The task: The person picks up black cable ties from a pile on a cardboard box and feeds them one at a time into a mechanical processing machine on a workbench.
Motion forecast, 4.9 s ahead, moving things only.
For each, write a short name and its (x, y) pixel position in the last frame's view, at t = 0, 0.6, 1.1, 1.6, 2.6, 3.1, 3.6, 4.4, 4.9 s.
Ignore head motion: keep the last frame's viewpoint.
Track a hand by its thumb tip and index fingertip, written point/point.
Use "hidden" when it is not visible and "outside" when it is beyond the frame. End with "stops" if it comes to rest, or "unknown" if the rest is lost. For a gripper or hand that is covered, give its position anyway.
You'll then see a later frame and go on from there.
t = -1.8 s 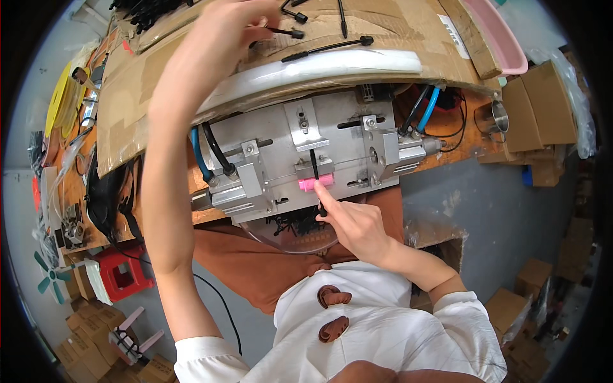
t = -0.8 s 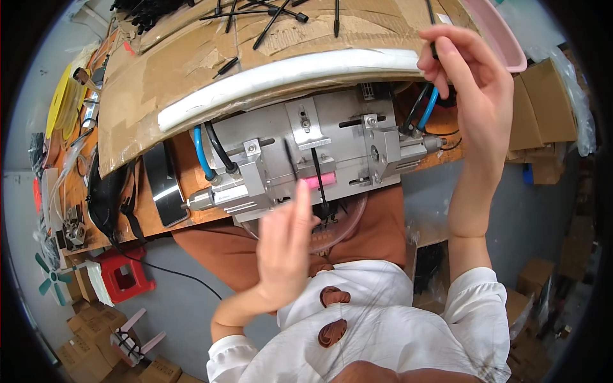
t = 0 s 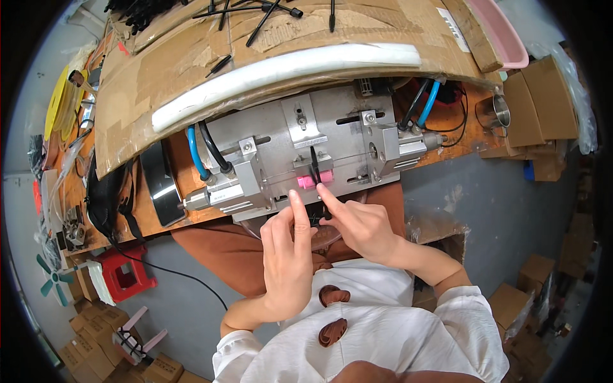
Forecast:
black cable tie: (332, 11) (332, 11) (332, 11) (332, 11) (332, 11) (417, 21) (318, 179) (317, 180) hidden
black cable tie: (262, 23) outside (242, 74) (315, 168) hidden hidden hidden hidden hidden
black cable tie: (279, 7) (279, 7) (279, 7) (279, 7) (279, 7) (279, 7) (273, 19) (223, 118) (312, 172)
black cable tie: hidden outside outside (299, 40) (318, 178) hidden hidden hidden hidden
black cable tie: hidden hidden hidden (418, 27) (418, 27) (418, 27) (418, 27) (433, 20) (432, 83)
black cable tie: hidden hidden (219, 11) (219, 11) (215, 51) (315, 168) hidden hidden hidden
left hand: (306, 234)/(300, 191) (277, 2)/outside (257, 86)/(239, 75) (316, 220)/(318, 178) (223, 116)/(221, 87) (315, 222)/(318, 178) (273, 4)/outside (248, 182)/(245, 149) (312, 223)/(315, 178)
right hand: (329, 219)/(323, 184) outside outside (419, 1)/outside (346, 88)/(324, 60) (406, 17)/outside (341, 223)/(324, 189) (437, 39)/(430, 16) (414, 144)/(422, 110)

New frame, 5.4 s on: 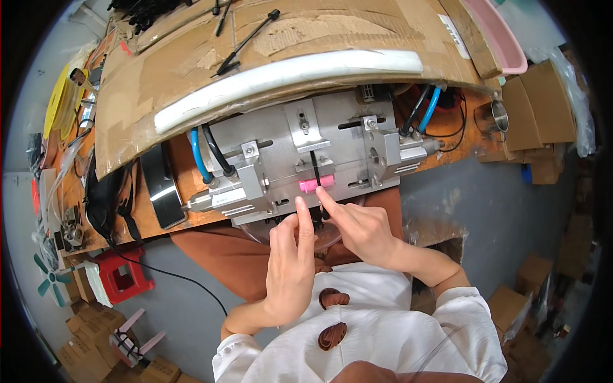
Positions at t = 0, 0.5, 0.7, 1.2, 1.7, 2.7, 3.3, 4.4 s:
black cable tie: (249, 39) (250, 46) (236, 21) (216, 82) (486, 22) hidden hidden hidden
black cable tie: hidden hidden hidden hidden hidden hidden (219, 178) (312, 166)
black cable tie: hidden hidden hidden hidden hidden outside outside (479, 73)
left hand: (303, 245)/(301, 198) (226, 73)/(218, 49) (187, 83)/(187, 62) (216, 15)/(218, 6) (288, 12)/outside (162, 114)/(165, 104) (204, 199)/(205, 177) (331, 214)/(321, 178)
right hand: (336, 222)/(322, 188) (278, 26)/(268, 20) (268, 29)/(265, 24) (260, 67)/(253, 62) (501, 35)/(498, 31) (338, 2)/outside outside (464, 104)/(460, 81)

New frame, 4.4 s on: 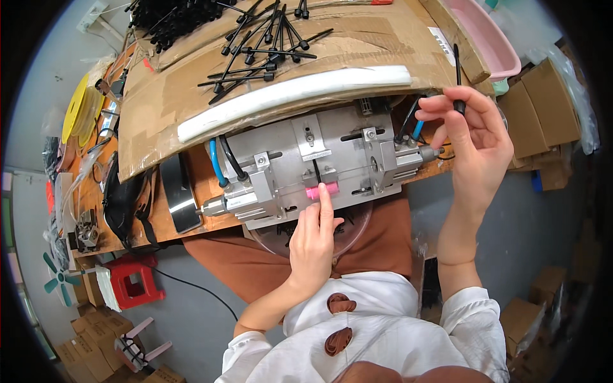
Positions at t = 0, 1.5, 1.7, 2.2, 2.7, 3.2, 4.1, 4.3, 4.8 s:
black cable tie: hidden hidden hidden (226, 109) (244, 104) (215, 113) (322, 184) hidden hidden
black cable tie: hidden hidden (286, 25) (317, 18) (356, 13) (410, 33) (372, 165) (323, 188) (321, 195)
black cable tie: hidden hidden hidden hidden (234, 78) (234, 78) (234, 78) (233, 73) (230, 60)
left hand: (337, 222)/(325, 187) (222, 75)/(221, 64) (215, 67)/(223, 47) (211, 60)/(229, 31) (215, 101)/(222, 91) (210, 135)/(213, 106) (320, 187)/(310, 142) (263, 69)/(243, 55) (232, 53)/(234, 48)
right hand: (445, 107)/(442, 87) (262, 53)/(269, 42) (298, 25)/(299, 16) outside/(321, 1) (360, 41)/(361, 34) (409, 58)/(407, 50) (365, 216)/(374, 179) (330, 231)/(326, 197) (343, 130)/(323, 101)

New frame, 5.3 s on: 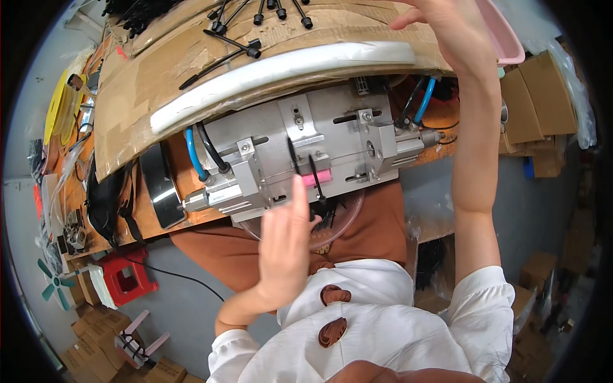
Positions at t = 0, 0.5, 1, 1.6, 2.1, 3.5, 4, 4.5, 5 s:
black cable tie: (295, 165) (313, 168) (311, 169) hidden hidden hidden hidden hidden hidden
black cable tie: (330, 14) (354, 13) (387, 16) (316, 174) (316, 177) hidden hidden hidden hidden
black cable tie: (218, 64) (218, 64) (218, 64) (258, 47) (238, 64) hidden hidden hidden hidden
black cable tie: (232, 43) (232, 43) (232, 43) (232, 43) (232, 43) (244, 60) (316, 167) (313, 177) hidden
black cable tie: hidden hidden (329, 8) (329, 8) (342, 11) (319, 170) hidden hidden hidden
black cable tie: hidden hidden hidden hidden hidden hidden (286, 21) (275, 24) (377, 8)
black cable tie: hidden hidden hidden hidden hidden hidden hidden (248, 19) (292, 164)
left hand: (305, 216)/(299, 174) (317, 216)/(318, 175) (317, 218)/(316, 176) (267, 47)/(250, 40) (257, 76)/(246, 63) (270, 100)/(256, 87) (315, 222)/(319, 178) (236, 35)/(238, 16) (301, 213)/(297, 170)
right hand: outside outside (392, 63)/(381, 42) (329, 215)/(317, 183) (346, 23)/(351, 5) (329, 211)/(320, 177) (341, 8)/(326, 10) (274, 39)/(277, 24) outside

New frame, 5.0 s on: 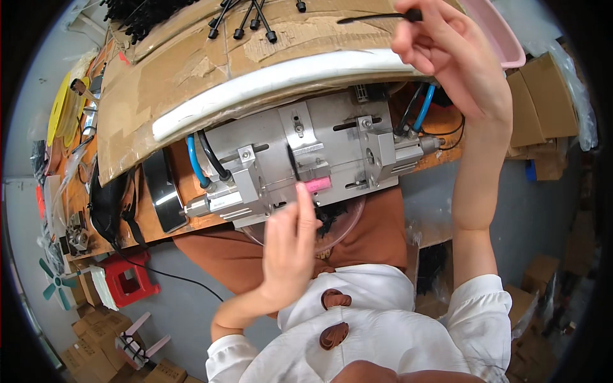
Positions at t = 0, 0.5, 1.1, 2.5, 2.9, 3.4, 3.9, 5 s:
black cable tie: (379, 16) (386, 144) (323, 181) hidden hidden hidden hidden hidden
black cable tie: (295, 170) (318, 172) hidden hidden hidden hidden hidden hidden
black cable tie: (262, 19) (262, 19) (262, 56) (320, 185) hidden hidden hidden hidden
black cable tie: hidden hidden hidden (230, 70) (312, 179) (317, 159) hidden hidden
black cable tie: hidden hidden hidden hidden hidden (375, 167) (318, 172) hidden
left hand: (303, 219)/(300, 177) (314, 215)/(320, 170) (272, 121)/(274, 87) (237, 139)/(234, 67) (315, 228)/(313, 192) (307, 208)/(313, 160) (212, 135)/(204, 74) (196, 80)/(200, 57)
right hand: (428, 5)/(397, 7) (376, 187)/(380, 154) (327, 191)/(326, 148) (344, 162)/(335, 130) outside (368, 204)/(367, 175) (330, 222)/(321, 185) (305, 34)/(299, 22)

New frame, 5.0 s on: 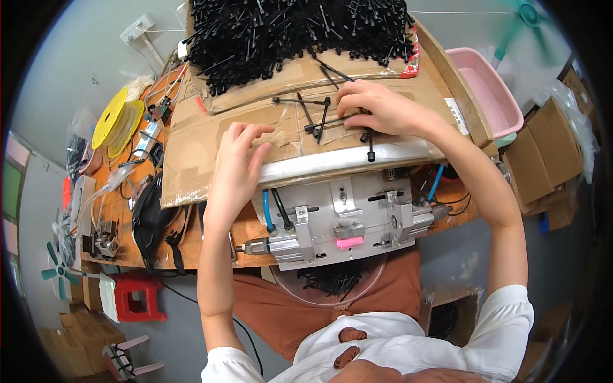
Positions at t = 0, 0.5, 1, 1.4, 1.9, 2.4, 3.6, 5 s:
black cable tie: (301, 101) (289, 113) (268, 151) (347, 233) hidden hidden hidden hidden
black cable tie: hidden hidden hidden (436, 110) (396, 227) (349, 238) hidden hidden
black cable tie: (371, 142) (371, 142) (371, 142) (371, 142) (371, 142) (371, 142) (397, 217) hidden
black cable tie: hidden hidden (318, 124) (318, 124) (318, 124) (323, 119) (353, 222) hidden
black cable tie: hidden (381, 124) (381, 124) (381, 124) (381, 124) (381, 124) (381, 124) (407, 87)
left hand: (263, 146)/(268, 129) (263, 129)/(266, 116) (249, 187)/(251, 169) (350, 275)/(352, 243) (344, 249)/(352, 211) (301, 134)/(304, 123) (347, 254)/(353, 218) (322, 116)/(316, 102)
right hand: (347, 121)/(343, 110) (362, 77)/(368, 74) (359, 56)/(357, 51) (438, 113)/(431, 99) (388, 255)/(402, 223) (351, 274)/(350, 243) (388, 254)/(394, 221) (404, 106)/(404, 95)

